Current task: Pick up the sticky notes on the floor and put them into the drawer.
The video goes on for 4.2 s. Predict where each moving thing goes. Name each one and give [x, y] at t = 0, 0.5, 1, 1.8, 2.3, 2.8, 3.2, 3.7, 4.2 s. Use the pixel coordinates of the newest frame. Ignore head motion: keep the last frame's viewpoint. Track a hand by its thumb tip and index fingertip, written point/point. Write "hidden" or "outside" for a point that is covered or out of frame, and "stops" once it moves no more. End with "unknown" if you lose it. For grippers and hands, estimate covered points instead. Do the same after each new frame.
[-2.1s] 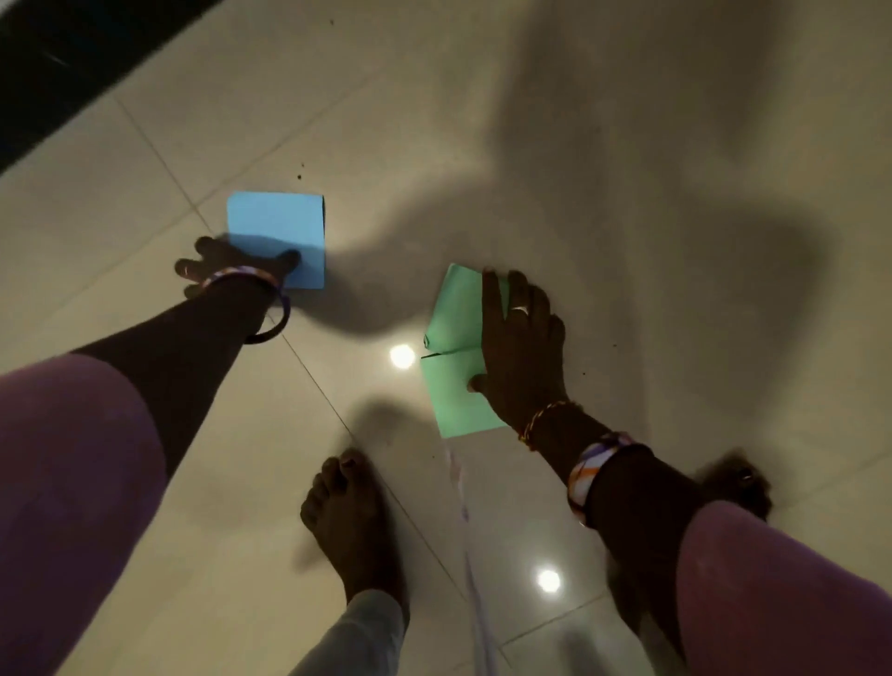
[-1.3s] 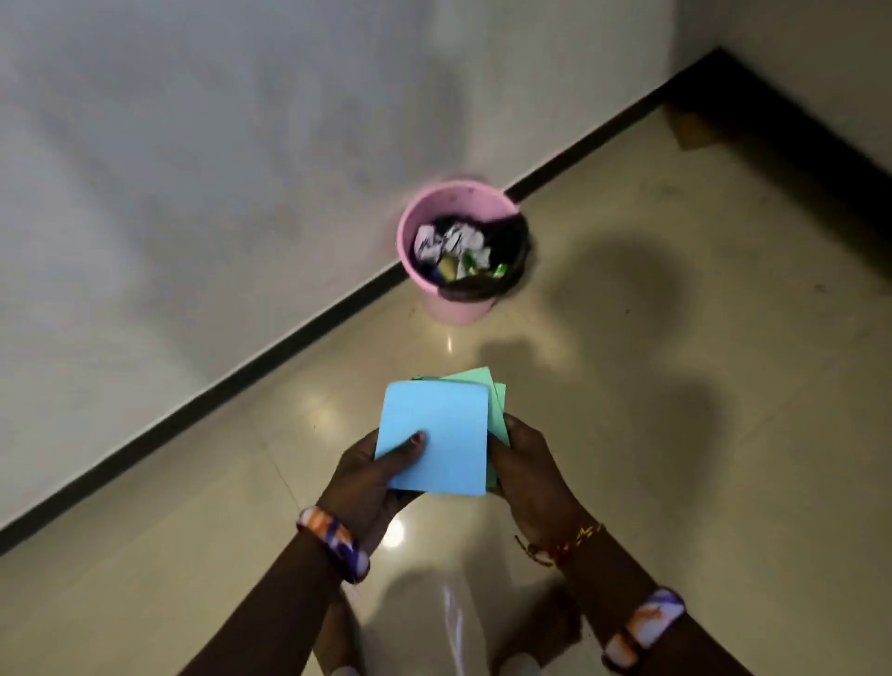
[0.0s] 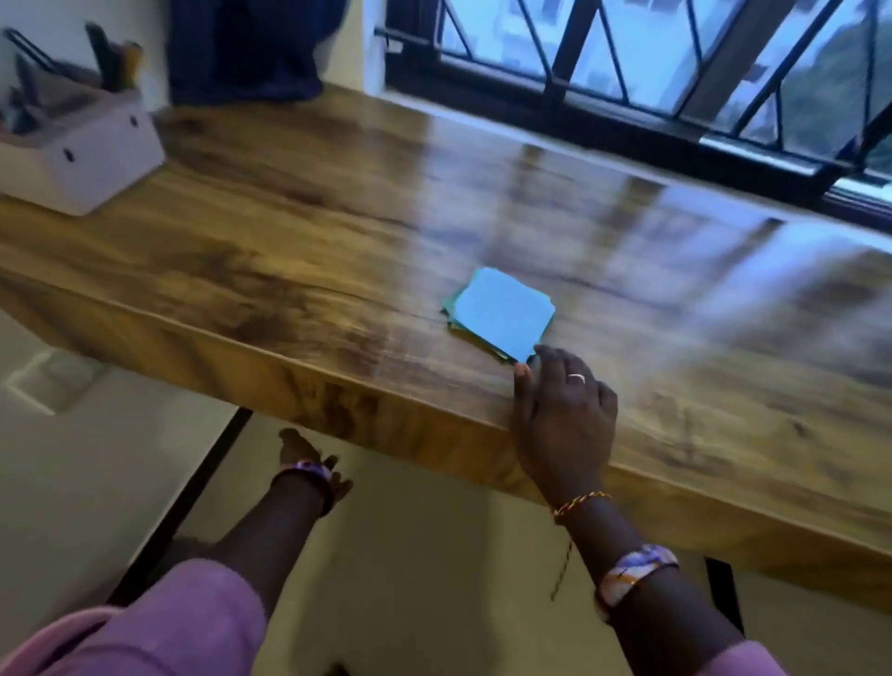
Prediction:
blue sticky note pad: [503, 312] [503, 312] [503, 312] [503, 312] [503, 312] [503, 312] [503, 312] [510, 314] [539, 310]
green sticky notes: [481, 337] [481, 337] [481, 337] [481, 337] [481, 337] [481, 337] [481, 337] [517, 347] [500, 318]
wooden desk drawer: [300, 394] [308, 399] [185, 589] outside outside outside stops
left hand: [313, 428]/[322, 454] [319, 422]/[347, 423] [187, 654]/[122, 620] outside outside outside [612, 573]/[567, 550] [489, 320]/[444, 323] [492, 319]/[481, 318]
right hand: [522, 363]/[535, 355] [516, 403]/[536, 376] outside/[467, 644] outside outside outside [753, 602]/[693, 576] [562, 328]/[569, 281] [548, 318]/[538, 305]

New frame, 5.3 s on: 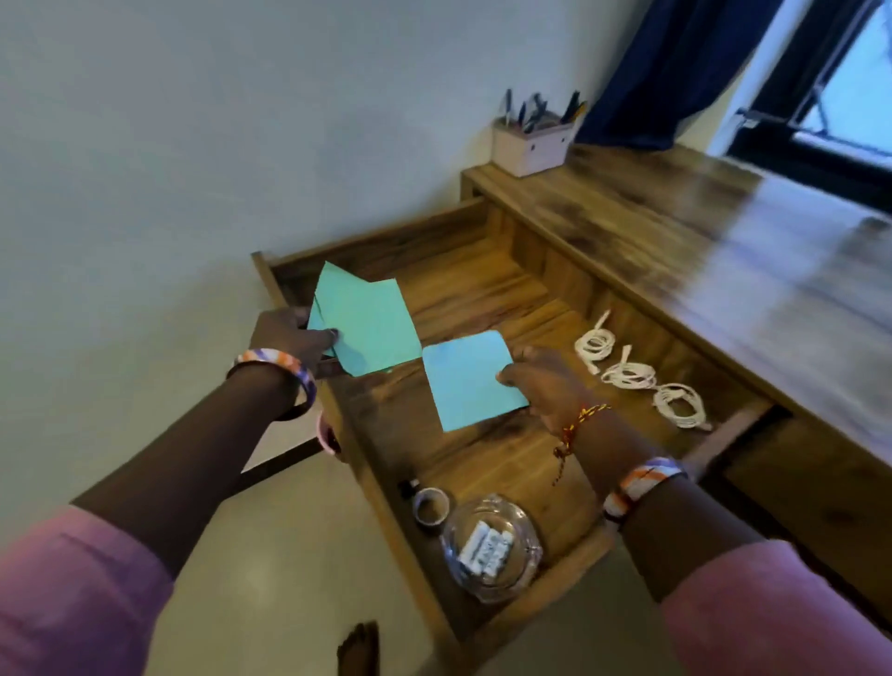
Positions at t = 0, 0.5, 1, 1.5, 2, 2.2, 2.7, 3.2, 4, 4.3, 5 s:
blue sticky note pad: [472, 379] [400, 425] [390, 414] stops
green sticky notes: [364, 322] [365, 304] [383, 299] [370, 288] [374, 332] [364, 357] [369, 366] stops
wooden desk drawer: [453, 390] [453, 390] [453, 390] [453, 390] [453, 390] [453, 390] [453, 390] [453, 390] [401, 375] [426, 360] [520, 310]
left hand: [338, 335]/[334, 321] [343, 304]/[342, 295] [359, 294]/[362, 297] [342, 282]/[346, 287] [322, 320]/[325, 315] [325, 342]/[329, 348] [326, 351]/[319, 372] [350, 464]/[369, 445] [408, 526]/[431, 518] [453, 500]/[472, 488] [623, 389]/[635, 385]
right hand: [501, 380]/[491, 377] [419, 427]/[439, 407] [408, 318]/[400, 320] [392, 316]/[392, 321] [410, 343]/[412, 335] [396, 370]/[398, 362] [422, 395]/[427, 393] [374, 444]/[377, 437] [406, 606]/[420, 542] [457, 571]/[467, 516] [647, 441]/[638, 396]

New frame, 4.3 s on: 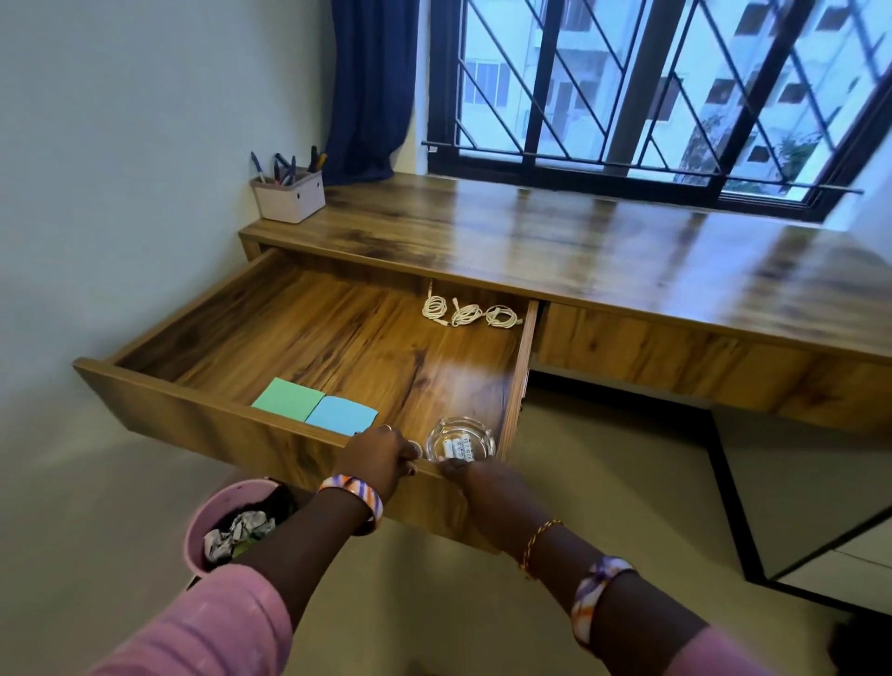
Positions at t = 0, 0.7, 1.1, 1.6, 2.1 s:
wooden desk drawer: [321, 383] [368, 314] [373, 300] [382, 280] [384, 285]
left hand: [416, 452]/[421, 440] [468, 327]/[472, 323] [477, 308]/[467, 255] [478, 308]/[472, 285] [477, 293]/[475, 294]
right hand: [451, 485]/[433, 452] [498, 349]/[478, 327] [514, 343]/[504, 304] [526, 307]/[521, 292] [528, 296]/[527, 288]

